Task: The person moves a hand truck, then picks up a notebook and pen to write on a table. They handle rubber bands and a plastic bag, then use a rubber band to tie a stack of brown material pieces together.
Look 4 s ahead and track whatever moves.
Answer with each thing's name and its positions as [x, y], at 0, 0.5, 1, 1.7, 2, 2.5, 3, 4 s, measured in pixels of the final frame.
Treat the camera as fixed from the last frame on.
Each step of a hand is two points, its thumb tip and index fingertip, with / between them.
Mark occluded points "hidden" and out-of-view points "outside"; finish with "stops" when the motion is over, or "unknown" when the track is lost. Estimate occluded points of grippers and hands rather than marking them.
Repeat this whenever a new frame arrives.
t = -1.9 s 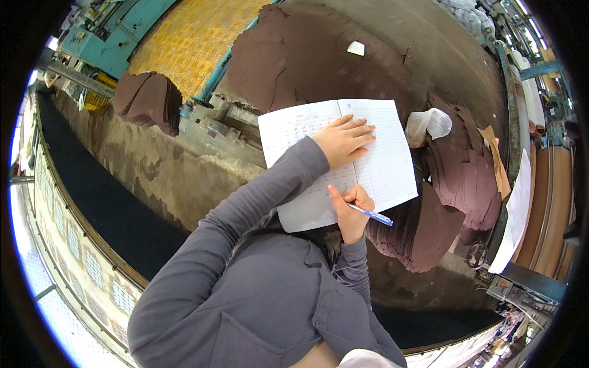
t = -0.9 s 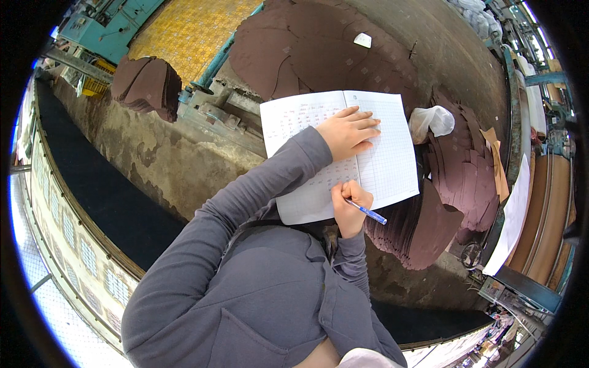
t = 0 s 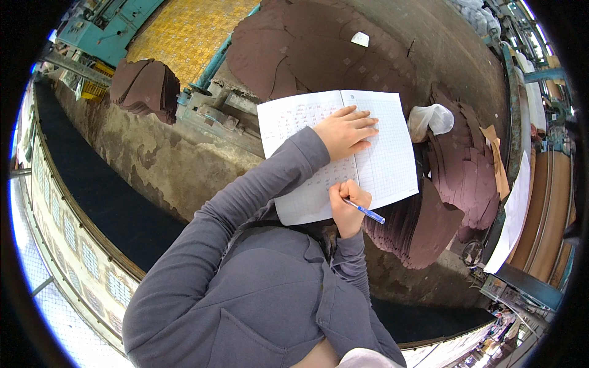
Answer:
open white notebook: [350, 158] [350, 158] [350, 158] [350, 158] [350, 158] [349, 158] [349, 154] [410, 185]
blue and white pen: [364, 211] [365, 211] [365, 211] [368, 212] [365, 212] [408, 225] [415, 180] [429, 301]
left hand: [367, 144]/[376, 132] [367, 144]/[376, 132] [365, 144]/[375, 131] [366, 144]/[376, 130] [367, 144]/[375, 131] [365, 143]/[375, 129] [299, 120]/[288, 94] [308, 152]/[317, 134]
right hand: [338, 184]/[349, 199] [338, 184]/[347, 199] [338, 183]/[349, 199] [341, 182]/[351, 199] [339, 182]/[349, 199] [432, 185]/[428, 173] [413, 160]/[417, 158] [451, 263]/[446, 255]

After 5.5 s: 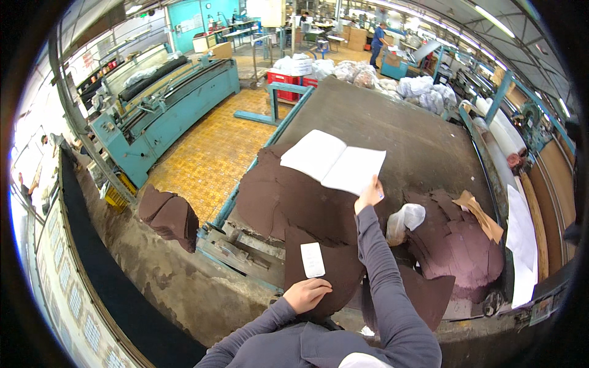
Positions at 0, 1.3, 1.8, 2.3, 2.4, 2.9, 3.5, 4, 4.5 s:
open white notebook: [333, 165] [328, 181] stops
blue and white pen: [379, 192] [398, 233] [369, 215] [327, 185] [317, 188] stops
small white paper card: [312, 259] [286, 237] [270, 238] [265, 248] [268, 237] [310, 180] [304, 178] hidden hidden
translucent white plastic bag: [405, 222] [405, 222] [405, 222] [405, 222] [405, 222] [405, 222] [402, 221] [405, 221] [404, 239]
left hand: [324, 294]/[329, 291] [291, 245]/[271, 220] [272, 246]/[268, 235] [266, 253]/[266, 247] [267, 243]/[267, 236] [306, 180]/[299, 171] [251, 233]/[245, 224] [327, 253]/[323, 239] [411, 249]/[405, 245]
right hand: [374, 175]/[370, 176] [397, 242]/[395, 235] [370, 219]/[367, 212] [332, 182]/[334, 183] [329, 181]/[332, 182] [387, 246]/[387, 242] [408, 224]/[413, 221] [416, 214]/[416, 216] [411, 262]/[411, 258]

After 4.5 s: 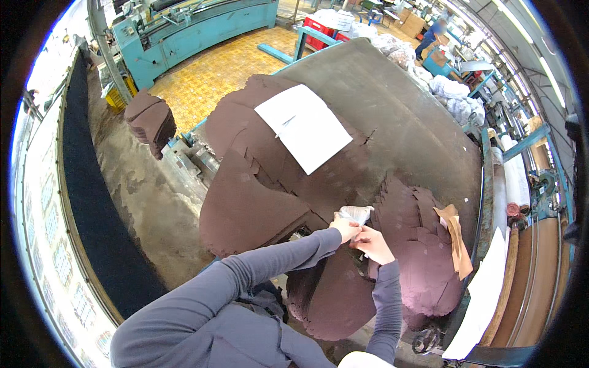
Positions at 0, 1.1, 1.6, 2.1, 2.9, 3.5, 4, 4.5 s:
translucent white plastic bag: [354, 216] [356, 215] [368, 211] [378, 212] [364, 210] stops
bunch of yellow rubber bands: hidden hidden hidden hidden [347, 179] [299, 181] stops
left hand: [360, 231]/[357, 225] [348, 231]/[352, 220] [329, 242]/[335, 233] [288, 254]/[298, 247] [252, 232]/[260, 225] [193, 223]/[198, 215] [192, 213]/[197, 205] [177, 203]/[182, 195]
right hand: [353, 245]/[355, 241] [344, 212]/[348, 213] [373, 205]/[375, 206] [387, 207]/[384, 206] [352, 183]/[347, 179] [307, 183]/[308, 176] [302, 184]/[307, 182] [316, 167]/[317, 167]

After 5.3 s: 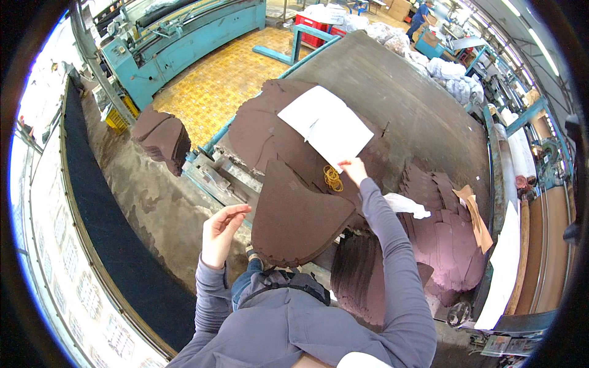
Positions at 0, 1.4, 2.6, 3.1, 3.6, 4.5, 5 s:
single yellow rubber band: hidden hidden hidden [310, 176] [291, 191] [265, 185] [291, 213]
left hand: [241, 216]/[246, 206] [221, 218]/[225, 210] [222, 217]/[225, 208] [297, 197]/[287, 170] [292, 206]/[295, 198] [234, 198]/[205, 172] [268, 241]/[245, 204]
right hand: [342, 167]/[340, 164] [344, 158]/[344, 151] [347, 161]/[348, 152] [323, 165]/[315, 153] [306, 186]/[296, 188] [311, 163]/[347, 125] [296, 161]/[308, 154]

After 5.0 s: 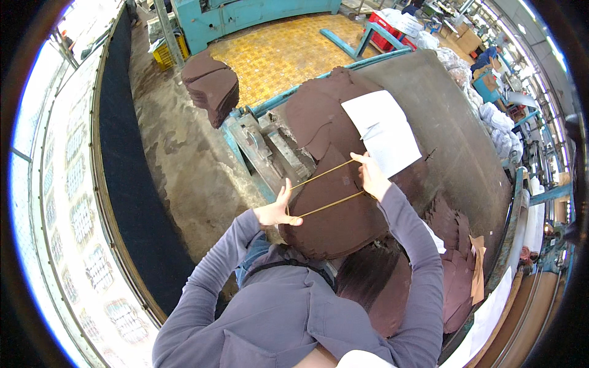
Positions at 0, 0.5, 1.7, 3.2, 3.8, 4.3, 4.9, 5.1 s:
single yellow rubber band: [329, 205] [347, 207] [356, 222] [317, 233] [312, 230] [315, 217] [318, 255] [335, 287]
stack of brown material pieces: [331, 212] [331, 212] [345, 230] [322, 232] [317, 228] [325, 218] [372, 257] [399, 291]
left hand: [302, 225]/[287, 181] [322, 219]/[302, 185] [319, 228]/[313, 202] [272, 225]/[278, 220] [270, 206]/[284, 211] [254, 196]/[279, 198] [313, 190]/[324, 151] [419, 246]/[419, 205]
right hand: [351, 156]/[361, 153] [351, 153]/[344, 169] [355, 172]/[341, 187] [358, 205]/[343, 208] [361, 208]/[345, 212] [371, 217]/[349, 224] [368, 287]/[383, 247] [368, 318]/[386, 287]

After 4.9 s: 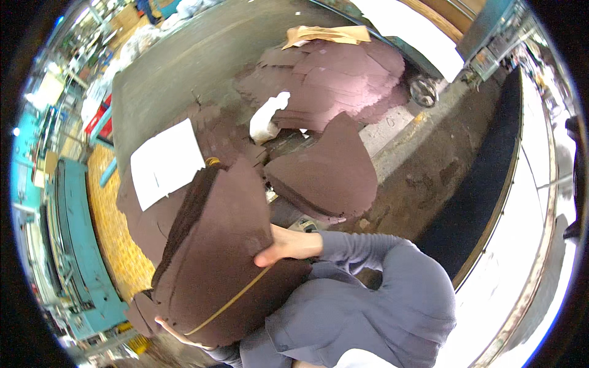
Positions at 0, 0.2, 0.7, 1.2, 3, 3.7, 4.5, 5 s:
bunch of yellow rubber bands: [213, 162] [213, 162] [213, 162] [213, 162] [213, 162] [213, 162] [213, 162] [217, 173]
single yellow rubber band: [232, 302] [256, 299] [457, 131] [405, 124] [362, 156] [369, 148] hidden hidden
stack of brown material pieces: [225, 262] [254, 243] [436, 169] [397, 163] [369, 163] [377, 148] hidden hidden
left hand: [164, 325]/[148, 294] [150, 309]/[154, 239] [161, 223]/[173, 180] [128, 267]/[131, 244] [120, 301]/[120, 281] [171, 307]/[170, 295] [214, 289]/[218, 281] [238, 330]/[241, 323]
right hand: [257, 269]/[232, 226] [307, 257]/[283, 217] [460, 181]/[446, 160] [426, 171]/[411, 159] [386, 166]/[372, 168] [396, 175]/[388, 175] [231, 177]/[224, 171] [228, 178]/[229, 173]

